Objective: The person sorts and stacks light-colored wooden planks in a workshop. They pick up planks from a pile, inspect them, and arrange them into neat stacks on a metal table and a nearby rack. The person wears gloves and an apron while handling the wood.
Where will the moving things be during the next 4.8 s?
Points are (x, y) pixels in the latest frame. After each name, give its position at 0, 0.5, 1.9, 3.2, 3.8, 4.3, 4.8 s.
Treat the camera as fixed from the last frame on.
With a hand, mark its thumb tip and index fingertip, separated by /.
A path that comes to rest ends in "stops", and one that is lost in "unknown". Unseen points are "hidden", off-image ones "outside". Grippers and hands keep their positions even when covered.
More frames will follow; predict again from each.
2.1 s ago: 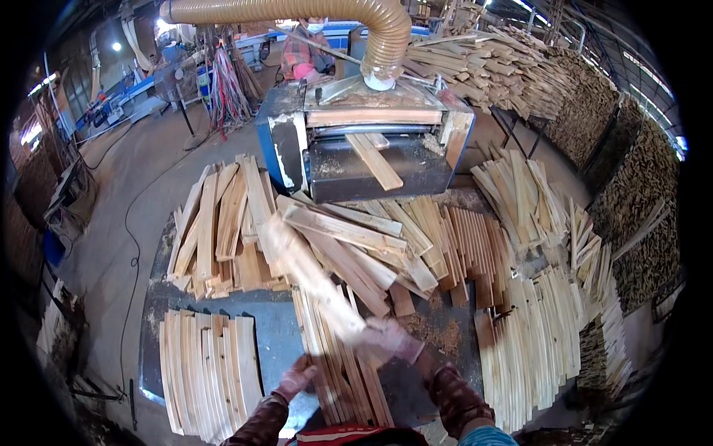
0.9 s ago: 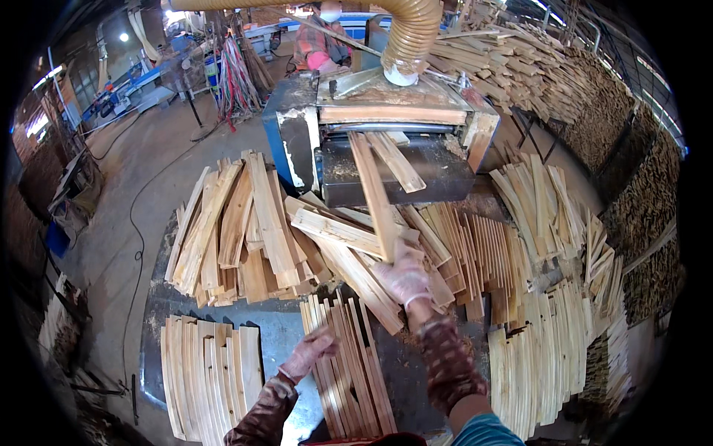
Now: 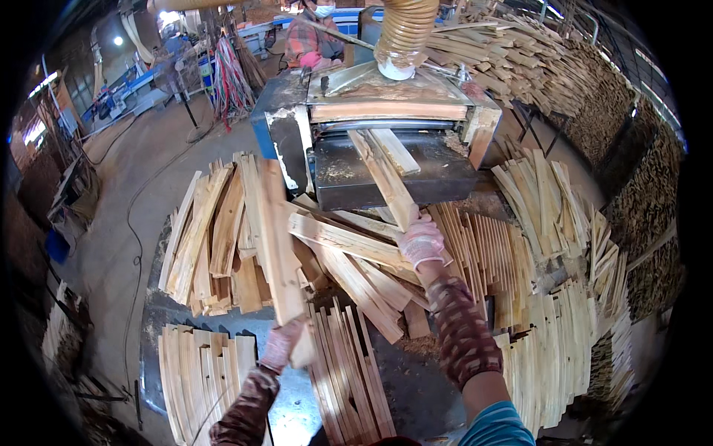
tan wooden plank: (282, 256) (269, 227) stops
light wooden plank: (384, 181) (359, 263) (204, 223) hidden hidden hidden hidden
whitish wooden plank: (394, 151) (394, 151) (380, 220) (191, 225) stops
light wooden plank: hidden (405, 136) (405, 136) (361, 233) (279, 359) (307, 366) hidden
wide pale wooden plank: (348, 240) (348, 240) (348, 240) (348, 240) (342, 240) (370, 298) (366, 366)
left hand: (301, 320)/(304, 316) (320, 321)/(303, 291) (207, 272)/(188, 256) (333, 302)/(336, 291) (292, 401)/(287, 394) (312, 380)/(297, 365) (310, 327)/(309, 307)
right hand: (403, 234)/(418, 213) (348, 340)/(370, 319) (400, 259)/(401, 258) (367, 305)/(382, 281) (382, 262)/(389, 241) (402, 317)/(396, 316) (398, 370)/(389, 364)

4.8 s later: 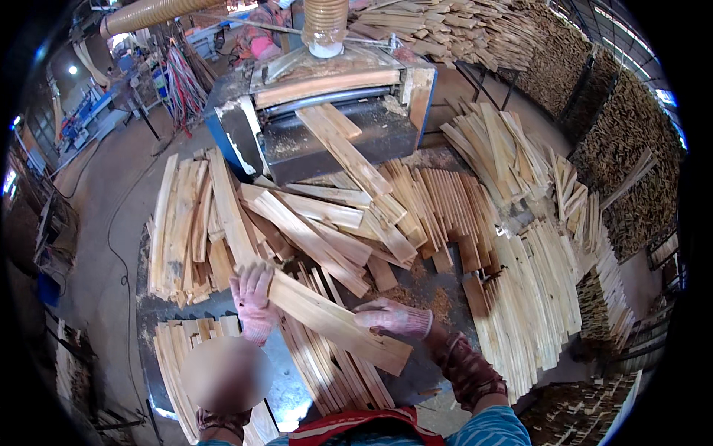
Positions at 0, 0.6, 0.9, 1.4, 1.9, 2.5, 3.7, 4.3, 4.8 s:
knotty wooden plank: (343, 151) (327, 165) (372, 253) (373, 299) (355, 332) (344, 335) hidden hidden hidden
wide pale wooden plank: (334, 321) (163, 211) (161, 213) (161, 213) (161, 213) hidden hidden hidden hidden
pale wooden plank: (309, 240) (309, 240) (308, 243) (277, 264) (248, 307) (179, 209) (179, 209) hidden hidden
light wooden plank: hidden hidden hidden (305, 230) (305, 230) (305, 236) (203, 208) stops
pinkish wooden plank: (340, 120) (340, 120) (340, 120) (340, 120) (340, 120) (340, 120) (346, 215) (353, 254) (373, 278)
knotty wooden plank: hidden hidden hidden (339, 123) (339, 123) (339, 123) (297, 263) (369, 251) (470, 324)
left hand: (275, 292)/(270, 272) (170, 230)/(162, 219) (302, 250)/(298, 248) (265, 253)/(271, 252) (235, 324)/(243, 319) (310, 222)/(306, 217) (317, 298)/(330, 293) (372, 335)/(362, 337) (382, 303)/(362, 302)
right hand: (359, 316)/(353, 314) (346, 231)/(363, 209) (395, 328)/(416, 304) (399, 373)/(420, 345) (383, 394)/(381, 379) (380, 375)/(376, 373) (372, 296)/(385, 266) (359, 313)/(379, 287) (469, 359)/(478, 345)

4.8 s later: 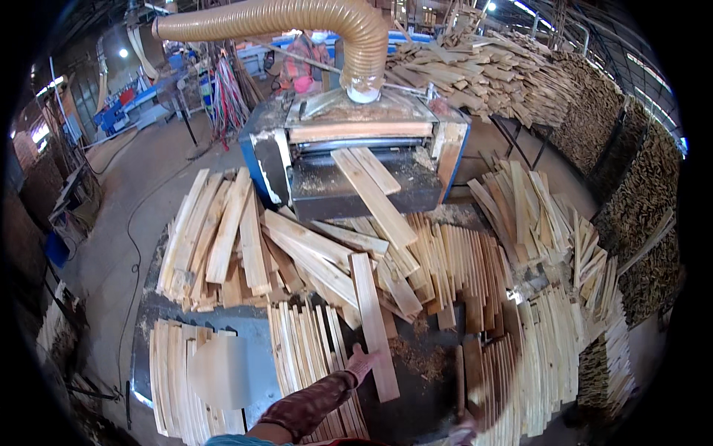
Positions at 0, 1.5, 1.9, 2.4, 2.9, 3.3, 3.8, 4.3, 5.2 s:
pinkish wooden plank: (374, 326) (273, 355) hidden hidden hidden hidden hidden hidden hidden
pale knotty wooden plank: (373, 197) (373, 197) (335, 201) (335, 208) (358, 359) (297, 340) (239, 387) (242, 384) (215, 384)
light wooden plank: (375, 169) (379, 199) (357, 209) (358, 211) (372, 354) (310, 336) (248, 392) (250, 382) (226, 379)
tan wooden plank: hidden hidden hidden hidden (299, 252) (299, 252) (299, 252) (302, 241) (343, 313)
left hand: (380, 350)/(361, 345) (282, 382)/(272, 380) (282, 389)/(274, 387) (285, 387)/(275, 384) (338, 373)/(326, 354) (328, 380)/(332, 366) (244, 419)/(246, 406) (252, 412)/(261, 408) (288, 385)/(275, 376)
right hand: (453, 418)/(466, 405) (394, 242)/(414, 218) (361, 286)/(386, 257) (368, 275)/(381, 254) (378, 387)/(375, 385) (328, 402)/(331, 381) (365, 356)/(362, 345) (363, 271)/(370, 245) (379, 382)/(403, 359)

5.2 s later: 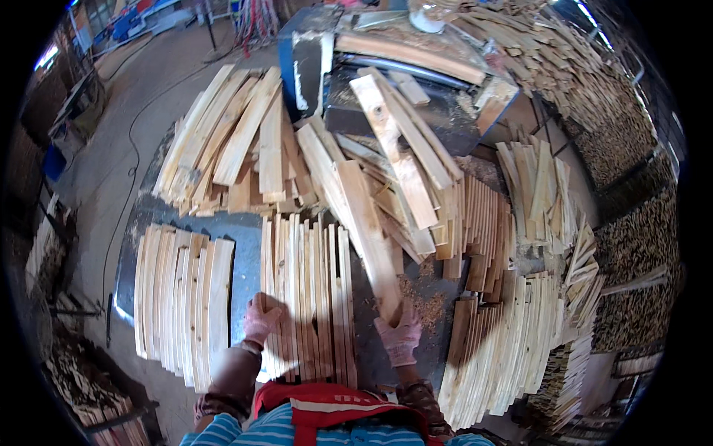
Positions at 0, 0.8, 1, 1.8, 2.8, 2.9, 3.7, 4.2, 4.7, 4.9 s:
tan wooden plank: (369, 237) (294, 241) (288, 250) (226, 92) (226, 92) (226, 92) (226, 92) hidden hidden hidden
pale knotty wooden plank: (392, 151) (382, 150) (348, 194) (229, 131) stops
narrow wooden plank: hidden (401, 136) (401, 136) (368, 130) (315, 237) (294, 229) (268, 65) hidden hidden hidden
pale wooden plank: hidden hidden hidden (382, 127) (318, 244) (311, 246) (221, 216) (336, 212) (550, 185) (535, 170)
left hand: (282, 309)/(268, 297) (284, 274)/(302, 273) (271, 276)/(285, 276) (265, 331)/(263, 330) (337, 300)/(340, 299) (323, 301)/(331, 299) (224, 244)/(245, 244) (346, 312)/(349, 303) (344, 284)/(344, 270) (341, 227)/(334, 215)
right hand: (378, 320)/(406, 301) (403, 222)/(421, 202) (385, 270)/(399, 253) (340, 191)/(372, 163) (350, 319)/(345, 316) (342, 321)/(339, 319) (280, 111)/(290, 90) (345, 320)/(362, 303) (553, 224)/(564, 213) (437, 195)/(449, 175)

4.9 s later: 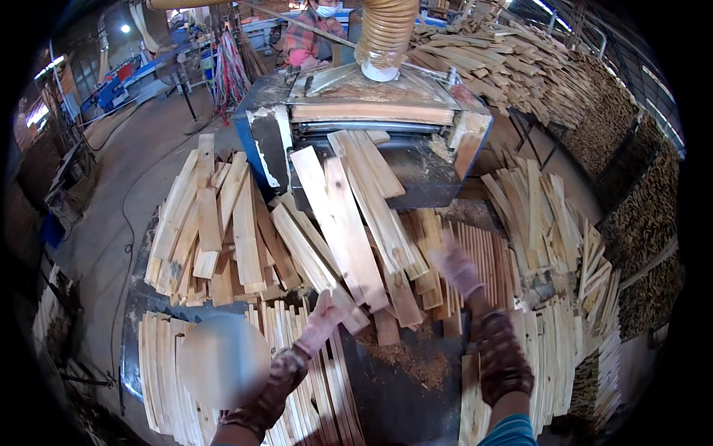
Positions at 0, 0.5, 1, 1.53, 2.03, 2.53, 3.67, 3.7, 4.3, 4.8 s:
whitish wooden plank: (324, 217) (312, 210) (237, 233) (182, 250) (192, 232) (192, 232) hidden hidden hidden hidden
wide tan wooden plank: (354, 232) (340, 230) (253, 276) (200, 262) (204, 337) (223, 350) (218, 225) stops
pale streaked wooden plank: (375, 206) (334, 180) (341, 318) (290, 376) (184, 426) (205, 421) (250, 391) (255, 386) (276, 298) (249, 363)
wide wooden plank: hidden hidden (375, 196) (375, 196) (375, 196) (375, 196) (375, 196) (375, 196) (351, 219) (367, 290)
left hand: (335, 306)/(327, 292) (357, 268)/(353, 264) (270, 286)/(275, 275) (214, 276)/(233, 272) (220, 347)/(224, 335) (235, 375)/(247, 378) (277, 389)/(270, 374) (292, 384)/(290, 369) (311, 371)/(318, 359) (254, 415)/(249, 398)
right hand: (432, 256)/(443, 231) (369, 269)/(370, 265) (402, 372)/(404, 366) (387, 396)/(383, 398) (352, 402)/(350, 406) (353, 397)/(350, 404) (349, 401)/(343, 404) (346, 399)/(339, 402) (364, 290)/(389, 280) (377, 322)/(374, 320)

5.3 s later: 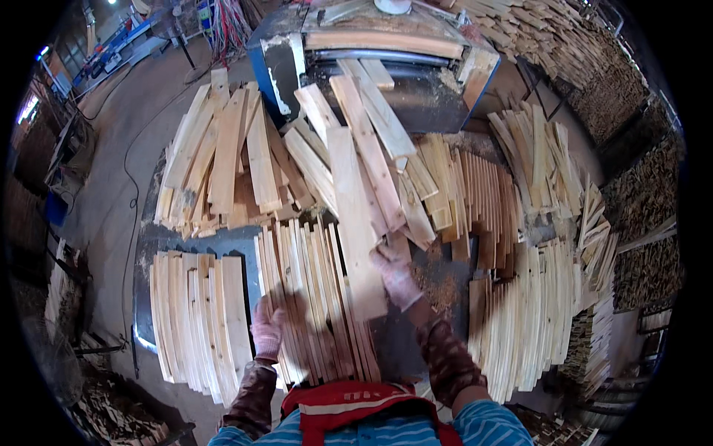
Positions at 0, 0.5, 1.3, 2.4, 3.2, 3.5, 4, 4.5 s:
wide wooden plank: (356, 223) (304, 227) (255, 300) hidden hidden hidden hidden hidden
knotty tan wooden plank: (326, 134) (333, 154) (370, 239) (211, 154) (223, 147) stops
pinkish wooden plank: (369, 153) (369, 153) (369, 153) (354, 154) (259, 305) (254, 317) (268, 313) (270, 312)
wide whitish wooden plank: hidden hidden (375, 101) (375, 101) (343, 205) (335, 224) (349, 267) (359, 293)
left hand: (281, 311)/(265, 298) (310, 251)/(321, 242) (254, 339)/(255, 348) (188, 172)/(187, 166) (261, 326)/(256, 330) (252, 324)/(259, 328) (269, 325)/(272, 324) (259, 356)/(260, 353)
right hand: (373, 250)/(367, 250) (382, 208)/(385, 198) (384, 322)/(408, 294) (374, 215)/(383, 201) (373, 229)/(368, 221) (358, 236)/(354, 225) (370, 263)/(350, 264) (365, 292)/(339, 291)

